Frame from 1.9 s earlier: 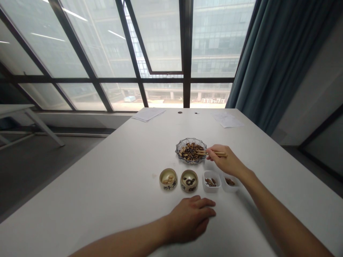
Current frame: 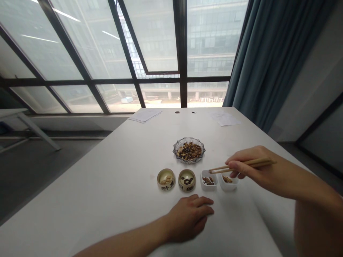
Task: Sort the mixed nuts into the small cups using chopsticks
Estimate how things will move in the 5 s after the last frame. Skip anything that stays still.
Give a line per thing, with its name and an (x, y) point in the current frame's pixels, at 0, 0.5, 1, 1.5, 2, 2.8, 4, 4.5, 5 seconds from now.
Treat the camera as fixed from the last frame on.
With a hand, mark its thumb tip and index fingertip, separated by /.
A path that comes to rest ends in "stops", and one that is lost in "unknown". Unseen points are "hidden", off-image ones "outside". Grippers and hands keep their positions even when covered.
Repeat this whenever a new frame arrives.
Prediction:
pair of wooden chopsticks: (241, 166) (243, 148) (209, 148) (199, 154) (198, 155) (195, 170) hidden (203, 153) (202, 153)
right hand: (228, 164)/(234, 178) (230, 143)/(226, 148) (203, 144)/(201, 151) (195, 151)/(195, 160) (193, 150)/(198, 162) (189, 165)/(192, 180) unknown

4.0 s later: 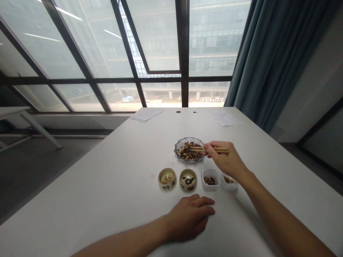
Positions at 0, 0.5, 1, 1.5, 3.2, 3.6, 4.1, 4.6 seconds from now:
pair of wooden chopsticks: hidden (205, 153) (204, 153) (209, 150) (212, 151) (228, 146) (284, 188) (281, 192)
dark sunflower seed: hidden hidden hidden hidden hidden (202, 144) (230, 168) hidden

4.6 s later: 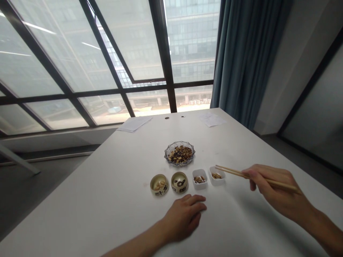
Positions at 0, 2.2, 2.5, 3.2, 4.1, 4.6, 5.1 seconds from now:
pair of wooden chopsticks: (254, 178) hidden (225, 155) (202, 144) (195, 153) (210, 144) (226, 149)
left hand: (198, 216)/(207, 211) (203, 221)/(205, 216) (201, 219)/(204, 216) (197, 220)/(206, 214) stops

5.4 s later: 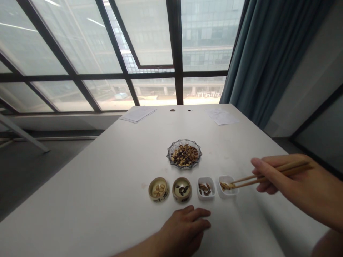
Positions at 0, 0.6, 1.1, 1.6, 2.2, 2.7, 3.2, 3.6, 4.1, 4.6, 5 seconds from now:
pair of wooden chopsticks: (269, 176) (247, 152) (200, 160) (196, 162) (195, 162) (198, 165) (187, 204) (195, 195) (204, 161) (201, 162) (212, 159)
pale pumpkin seed: hidden hidden hidden hidden hidden (173, 157) (150, 189) hidden hidden hidden hidden
left hand: (198, 234)/(211, 231) (198, 235)/(211, 231) (199, 236)/(210, 232) (200, 236)/(211, 231) (200, 236)/(210, 230) (201, 236)/(211, 230) (204, 239)/(215, 225) (203, 238)/(212, 230) stops
right hand: (248, 162)/(251, 179) (233, 144)/(229, 150) (194, 158)/(193, 164) (191, 163)/(190, 167) (191, 161)/(190, 166) (194, 167)/(190, 171) (181, 212)/(172, 210) (189, 197)/(182, 200) (198, 159)/(198, 165) (195, 161)/(197, 168) (205, 156)/(206, 165)

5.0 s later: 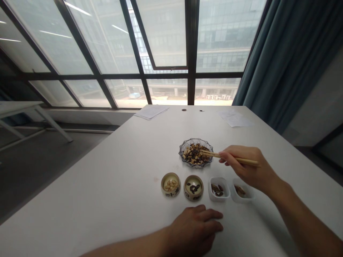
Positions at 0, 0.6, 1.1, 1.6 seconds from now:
pair of wooden chopsticks: (228, 158) (279, 191) (238, 154) (215, 159)
dark sunflower seed: (201, 151) (224, 184) hidden hidden
right hand: (221, 153)/(221, 164) (251, 190)/(261, 205) (230, 151)/(227, 159) (210, 158)/(209, 163)

